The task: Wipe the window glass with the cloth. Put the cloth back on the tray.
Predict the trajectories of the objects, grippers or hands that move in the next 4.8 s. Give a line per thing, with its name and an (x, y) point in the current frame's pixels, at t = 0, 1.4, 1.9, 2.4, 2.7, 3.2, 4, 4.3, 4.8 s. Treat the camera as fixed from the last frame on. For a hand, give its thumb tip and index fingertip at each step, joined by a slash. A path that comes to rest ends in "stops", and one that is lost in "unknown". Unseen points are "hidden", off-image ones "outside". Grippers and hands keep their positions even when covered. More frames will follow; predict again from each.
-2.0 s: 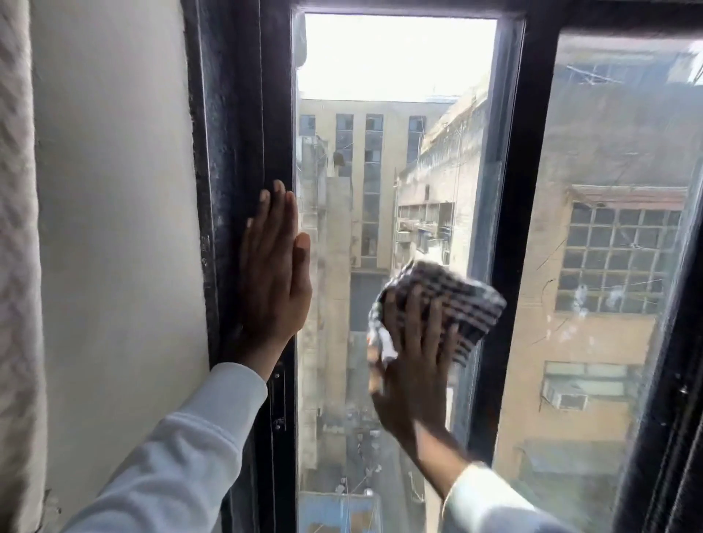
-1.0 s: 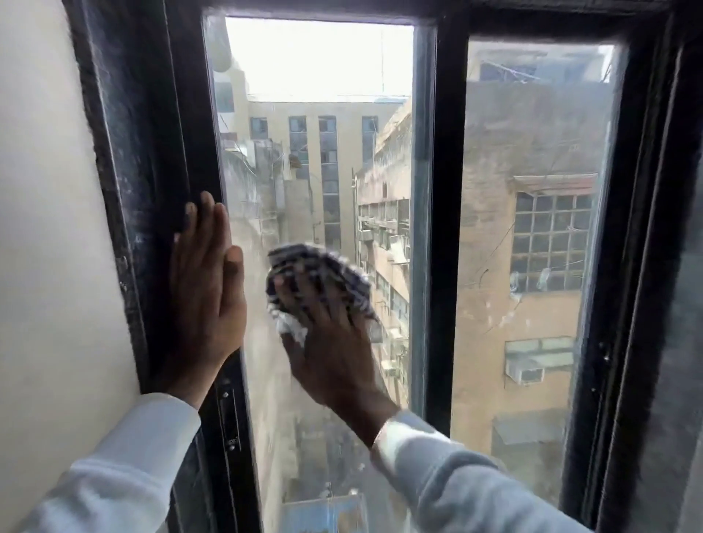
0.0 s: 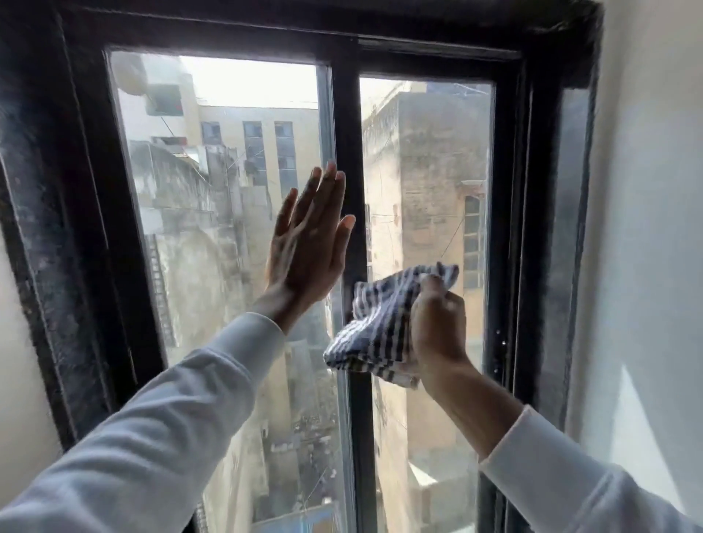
navy and white checkered cloth: (390, 323) (423, 261) (435, 243) (454, 241) (437, 330) (469, 252) outside hidden outside
left hand: (343, 213)/(334, 167) (365, 221)/(354, 177) (366, 222)/(353, 177) (367, 223)/(351, 177) (369, 224)/(354, 177) (420, 195)/(452, 231) outside outside outside
right hand: (434, 270)/(407, 303) (386, 286)/(390, 252) (398, 269)/(406, 233) (411, 262)/(424, 228) (397, 315)/(435, 305) (514, 206)/(459, 209) outside unknown

